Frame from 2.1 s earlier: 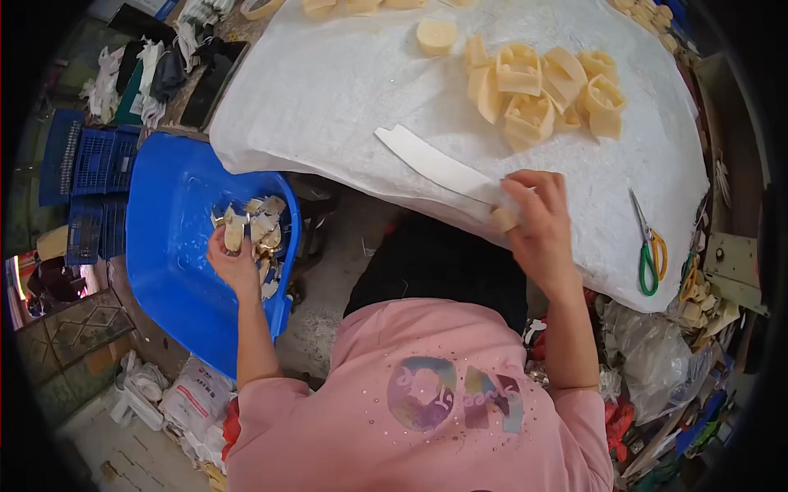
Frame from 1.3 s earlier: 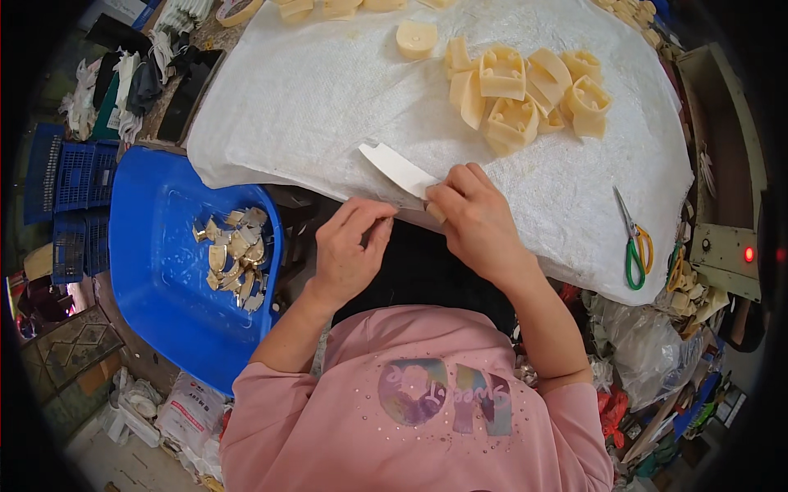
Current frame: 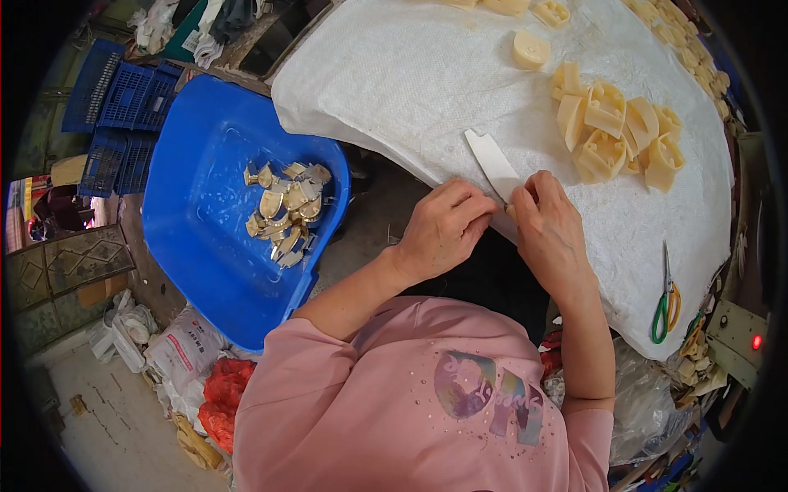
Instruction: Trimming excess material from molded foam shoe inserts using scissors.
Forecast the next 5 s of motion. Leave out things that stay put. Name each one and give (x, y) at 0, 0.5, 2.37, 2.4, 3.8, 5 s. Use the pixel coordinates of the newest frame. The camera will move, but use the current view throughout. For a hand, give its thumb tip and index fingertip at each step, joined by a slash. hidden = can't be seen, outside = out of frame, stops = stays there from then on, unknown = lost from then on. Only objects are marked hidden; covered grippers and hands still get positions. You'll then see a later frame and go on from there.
white-backed curved wrapping strip: (502, 177) (506, 178) (601, 187) (599, 186) (590, 224) (580, 235)
cream molded heel block: (662, 162) (662, 162) (662, 154) (656, 153) (614, 282) (595, 262)
left hand: (481, 216)/(492, 208) (488, 213)/(501, 205) (587, 160)/(606, 165) (590, 160)/(608, 164) (580, 210)/(605, 218) (562, 221)/(563, 210)
right hand: (523, 214)/(525, 207) (523, 212)/(524, 203) (647, 174)/(660, 144) (643, 175)/(654, 147) (608, 282)/(638, 282) (587, 287)/(600, 267)

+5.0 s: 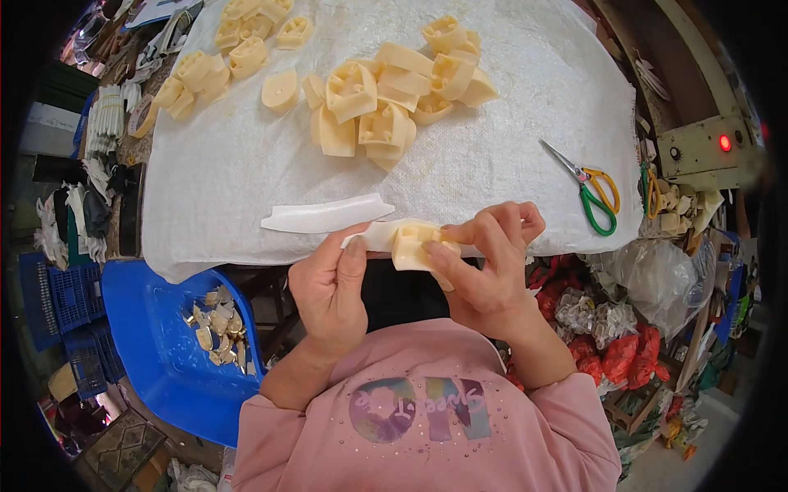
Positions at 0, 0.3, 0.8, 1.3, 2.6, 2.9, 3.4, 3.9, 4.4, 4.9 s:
white-backed curved wrapping strip: (384, 236) (394, 242) hidden hidden hidden hidden hidden hidden (427, 220) (459, 254)
cream molded heel block: (420, 247) (416, 243) (422, 238) (428, 258) (430, 255) (435, 257) (449, 276) (449, 277) (403, 242) (444, 279)
left hand: (354, 240)/(367, 219) (381, 247)/(387, 233) (397, 265)/(398, 228) (405, 252)/(439, 249) (402, 256)/(402, 253) (417, 266)/(414, 253) (430, 270)/(425, 260) (448, 283)/(429, 274) (394, 260)/(395, 259) (426, 298)/(436, 303)
right hand: (447, 265)/(425, 250) (449, 268)/(428, 252) (444, 258)/(427, 245) (445, 278)/(428, 261) (455, 283)/(442, 265) (450, 276)/(443, 265) (456, 278)/(444, 260) (455, 284)/(444, 268) (480, 300)/(498, 249) (496, 245)/(476, 242)

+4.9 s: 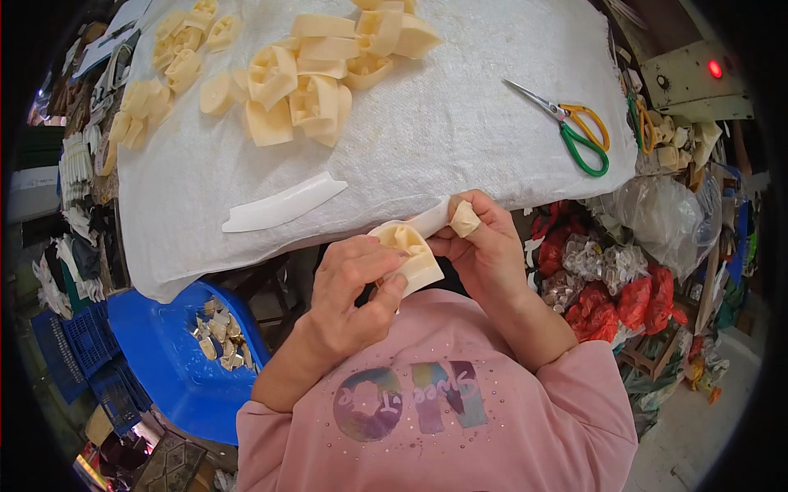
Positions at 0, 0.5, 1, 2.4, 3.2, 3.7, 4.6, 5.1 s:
white-backed curved wrapping strip: (421, 223) (422, 226) (414, 226) (424, 232) hidden hidden (423, 197) (398, 218)
cream molded heel block: (408, 253) (409, 245) (393, 228) (424, 258) (410, 245) (416, 248) (424, 237) (401, 252)
left hand: (392, 277)/(399, 283) (403, 266)/(402, 276) (381, 249)/(381, 249) (411, 275)/(405, 278) (402, 250)/(391, 245) (411, 250)/(400, 242) (391, 282)/(384, 190) (380, 232)/(394, 189)
right hand: (464, 205)/(442, 206) (450, 234)/(425, 235) (435, 221)/(409, 209) (440, 264)/(408, 201) (422, 242)/(413, 222) (427, 232)/(427, 229) (424, 269)/(440, 158) (399, 279)/(420, 184)

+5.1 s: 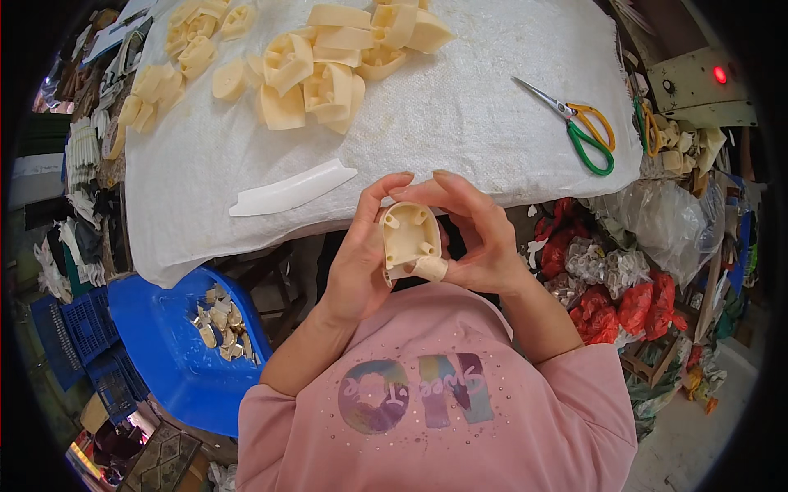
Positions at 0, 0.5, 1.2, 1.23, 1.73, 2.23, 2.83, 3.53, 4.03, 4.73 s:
white-backed curved wrapping strip: (408, 204) (404, 213) (407, 211) (403, 208) (395, 207) (401, 207) (407, 206) (408, 199) (385, 190) (383, 184)
cream molded heel block: (410, 239) (407, 248) (409, 243) (407, 241) (404, 240) (412, 244) (407, 236) (413, 230) (396, 220) (391, 217)
left hand: (390, 216)/(404, 178) (379, 219)/(397, 174) (380, 204)/(384, 167) (376, 203)/(382, 167) (376, 217)/(385, 181) (389, 216)/(402, 176) (377, 201)/(394, 170) (389, 210)/(392, 168) (401, 236)/(377, 172) (374, 211)/(376, 170)
right hand: (406, 266)/(432, 170) (426, 233)/(402, 195) (403, 231)/(387, 201) (403, 230)/(388, 195) (414, 229)/(383, 195) (417, 219)/(395, 207) (421, 226)/(386, 196) (422, 217)/(392, 187) (415, 230)/(386, 182) (419, 222)/(398, 183)

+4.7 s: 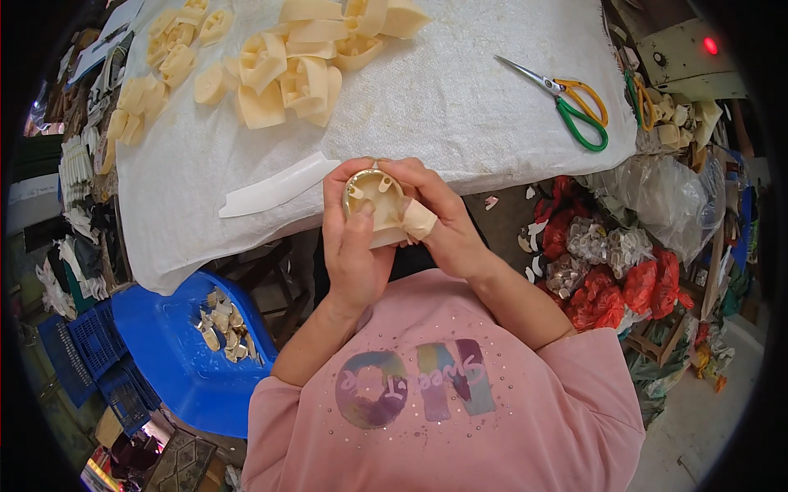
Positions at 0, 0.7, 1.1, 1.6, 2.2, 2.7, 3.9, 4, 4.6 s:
white-backed curved wrapping strip: (366, 173) (385, 181) (382, 179) (377, 164) (355, 165) (363, 165) (386, 203) (387, 209) (402, 228)
cream molded heel block: (376, 205) (389, 216) (392, 214) (383, 203) (378, 186) (383, 190) (409, 193) (410, 200) (432, 218)
left hand: (358, 201)/(358, 160) (358, 201)/(372, 162) (349, 191)/(388, 159) (304, 182)/(378, 143) (319, 187)/(361, 145) (329, 194)/(363, 154) (369, 198)/(388, 155) (376, 208)/(394, 158) (432, 254)/(432, 180)
right hand: (404, 209)/(381, 171) (411, 171)/(390, 172) (406, 174)/(382, 176) (425, 160)/(379, 165) (372, 220)/(373, 148) (373, 222)/(374, 158) (439, 197)/(445, 186) (439, 200)/(444, 190) (529, 194)/(482, 154)

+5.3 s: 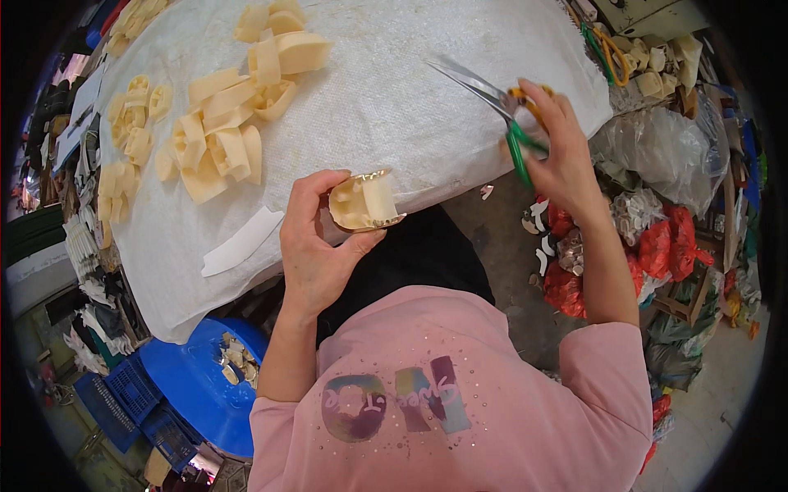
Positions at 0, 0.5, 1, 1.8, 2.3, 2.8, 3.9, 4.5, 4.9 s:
white-backed curved wrapping strip: (335, 216) (327, 214) (314, 215) (334, 221) (338, 209) (336, 203) (333, 203) (214, 316) hidden
cream molded heel block: (364, 200) (355, 193) (345, 197) (363, 205) (361, 188) (357, 185) (353, 184) (219, 297) (225, 371)
green and yellow handled scissors: (510, 108) (486, 224) (470, 228) (472, 221) (506, 150) (478, 135) (467, 102) (502, 61) (451, 70)
left hand: (379, 232)/(348, 181) (370, 213)/(336, 173) (353, 216)/(326, 176) (358, 230)/(351, 181) (359, 210)/(346, 160) (352, 216)/(342, 160) (355, 210)/(346, 159) (243, 300)/(205, 295) (228, 363)/(209, 370)
right hand: (524, 138)/(520, 86) (477, 267)/(478, 190) (485, 259)/(474, 203) (502, 223)/(483, 199) (517, 212)/(508, 136) (457, 185)/(458, 112) (434, 129)/(441, 78) (511, 80)/(512, 45) (330, 197)/(301, 176)

